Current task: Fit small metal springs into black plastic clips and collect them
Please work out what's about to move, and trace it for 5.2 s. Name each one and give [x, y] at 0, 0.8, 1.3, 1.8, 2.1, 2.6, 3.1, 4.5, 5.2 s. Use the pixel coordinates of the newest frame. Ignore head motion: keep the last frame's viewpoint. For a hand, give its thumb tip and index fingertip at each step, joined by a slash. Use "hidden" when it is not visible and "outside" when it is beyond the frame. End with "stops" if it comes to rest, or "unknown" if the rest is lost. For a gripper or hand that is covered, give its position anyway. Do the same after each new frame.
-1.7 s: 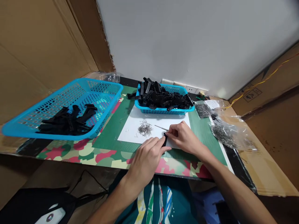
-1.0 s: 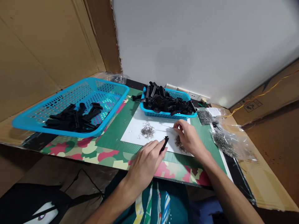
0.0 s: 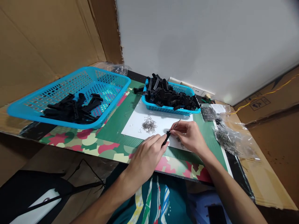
black plastic clip: [166, 138] [143, 119] [146, 118] [146, 119] [146, 120] [145, 119] [145, 118] [146, 121] [148, 121]
left hand: [166, 143]/[169, 139] [141, 124]/[145, 122] [142, 124]/[143, 123] [145, 126]/[148, 123] [145, 126]/[149, 124] [145, 126]/[152, 125] [145, 126]/[151, 124] [149, 130]/[152, 128] [150, 129]/[153, 129]
right hand: [170, 131]/[171, 133] [161, 127]/[160, 125] [157, 124]/[156, 126] [157, 123]/[156, 126] [158, 124]/[158, 127] [158, 124]/[157, 126] [157, 127]/[154, 128] [153, 128]/[153, 127] [153, 129]/[154, 128]

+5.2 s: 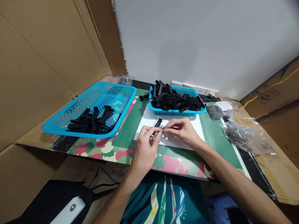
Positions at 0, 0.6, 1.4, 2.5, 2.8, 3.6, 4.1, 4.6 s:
black plastic clip: [157, 125] [157, 125] [157, 126] [161, 126] [162, 126] [165, 130] [168, 133] [169, 134]
left hand: [160, 132]/[163, 132] [161, 132]/[162, 131] [159, 131]/[160, 134] [166, 136]/[161, 124] [165, 136]/[161, 124] [166, 136]/[167, 130] [165, 136]/[169, 132] [164, 140]/[163, 136]
right hand: [163, 132]/[164, 130] [163, 131]/[163, 130] [161, 133]/[161, 133] [167, 137]/[162, 137] [168, 137]/[163, 137] [166, 141]/[162, 143] [172, 134]/[168, 137] [176, 128]/[176, 128]

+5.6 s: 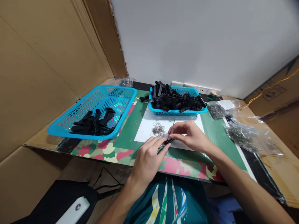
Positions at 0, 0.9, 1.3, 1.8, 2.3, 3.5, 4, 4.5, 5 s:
black plastic clip: [167, 142] [167, 141] [155, 116] [156, 80] [165, 87] [153, 83] [161, 86] hidden hidden
left hand: [169, 144]/[169, 141] [166, 143]/[167, 140] [151, 121]/[149, 118] [160, 80]/[162, 78] [162, 88]/[162, 83] [154, 87]/[155, 81] [164, 88]/[166, 84] [158, 83]/[164, 82] [109, 114]/[102, 116]
right hand: [167, 136]/[170, 139] [173, 131]/[171, 132] [177, 131]/[172, 133] [176, 126]/[176, 130] [184, 119]/[179, 118] [179, 123]/[177, 125] [178, 124]/[176, 127] [172, 131]/[173, 132] [180, 126]/[181, 129]

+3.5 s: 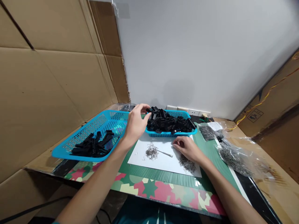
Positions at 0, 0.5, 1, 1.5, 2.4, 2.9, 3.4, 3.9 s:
black plastic clip: [149, 111] [157, 112] hidden hidden hidden hidden hidden hidden
black plastic clip: hidden hidden hidden [111, 136] [131, 140] [155, 157] [155, 157] [155, 153]
left hand: [150, 113]/[151, 109] [160, 113]/[161, 110] [154, 110]/[159, 109] [112, 137]/[106, 138] [132, 136]/[138, 136] [161, 157]/[165, 160] [162, 157]/[164, 162] [154, 157]/[159, 149]
right hand: [174, 145]/[173, 147] [173, 145]/[171, 149] [167, 153]/[168, 154] [175, 148]/[176, 151] [175, 149]/[174, 151] [166, 157]/[167, 152] [164, 157]/[164, 160] [166, 159]/[164, 164]

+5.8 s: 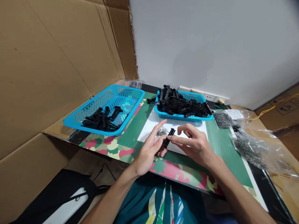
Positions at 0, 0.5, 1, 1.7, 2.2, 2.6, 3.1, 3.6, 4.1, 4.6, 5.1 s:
black plastic clip: [168, 139] [172, 138] [170, 142] [172, 145] [168, 146] [166, 147] [167, 135] [155, 129] [159, 129] [164, 129] [172, 133]
thin metal pick tool: [175, 135] [175, 135] [172, 134] [183, 126] [172, 133] [172, 137] [181, 128] [178, 130] [179, 136] stops
left hand: [165, 136]/[166, 121] [170, 146]/[168, 135] [165, 146]/[167, 143] [168, 148]/[169, 149] [169, 148]/[169, 150] [169, 149]/[169, 151] [162, 141]/[161, 139] [154, 136]/[153, 133] [156, 139]/[159, 139] [164, 138]/[165, 138] [172, 142]/[174, 143]
right hand: [176, 139]/[167, 139] [179, 135]/[172, 139] [178, 135]/[177, 136] [181, 132]/[178, 130] [168, 140]/[170, 142] [170, 142]/[172, 148] [182, 132]/[177, 129] [179, 132]/[176, 131] [196, 128]/[193, 131] [201, 134]/[200, 135] [204, 132]/[204, 135]

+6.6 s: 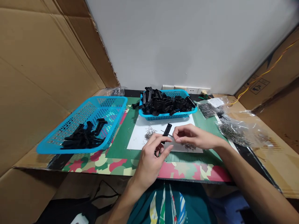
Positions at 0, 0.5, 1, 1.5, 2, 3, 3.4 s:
black plastic clip: [166, 133] [159, 134] [161, 136] [164, 147] [166, 150] [164, 147] [164, 147]
left hand: [171, 145]/[172, 143] [162, 139]/[162, 145] [162, 139]/[163, 147] [164, 154]/[165, 143] [166, 155]/[171, 148] [162, 153]/[167, 146] [163, 153]/[167, 148]
right hand: [174, 141]/[178, 143] [170, 141]/[166, 143] [171, 142]/[166, 145] [172, 140]/[173, 143] stops

